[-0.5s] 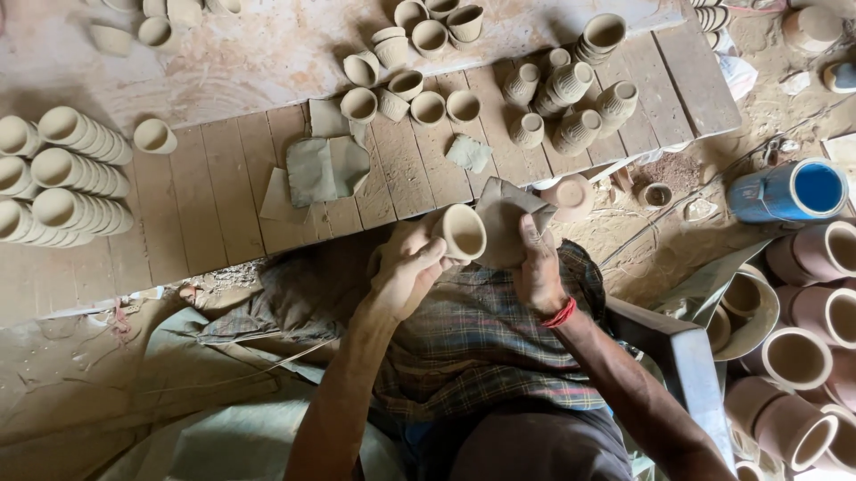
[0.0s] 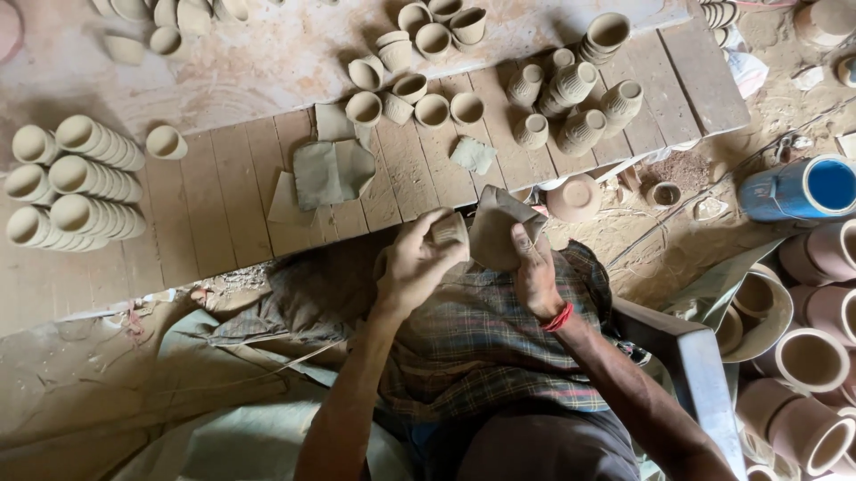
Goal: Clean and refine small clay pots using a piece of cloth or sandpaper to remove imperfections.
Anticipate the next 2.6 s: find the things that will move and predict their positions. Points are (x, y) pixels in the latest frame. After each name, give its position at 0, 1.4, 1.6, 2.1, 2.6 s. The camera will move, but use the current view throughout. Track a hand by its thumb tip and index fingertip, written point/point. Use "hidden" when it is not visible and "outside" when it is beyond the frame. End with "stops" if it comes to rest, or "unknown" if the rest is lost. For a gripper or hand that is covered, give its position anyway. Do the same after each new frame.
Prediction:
small clay cup: (448, 232) (451, 237) (451, 243) (440, 254) hidden
gray sandpaper piece: (502, 226) (485, 233) (472, 239) (441, 228) (430, 238)
left hand: (467, 248)/(449, 211) (431, 228)/(457, 221) (449, 230)/(454, 214) (421, 228)/(450, 227) (428, 244)/(432, 230)
right hand: (523, 230)/(511, 211) (489, 253)/(488, 200) (481, 272)/(471, 208) (453, 261)/(442, 198) (424, 281)/(412, 224)

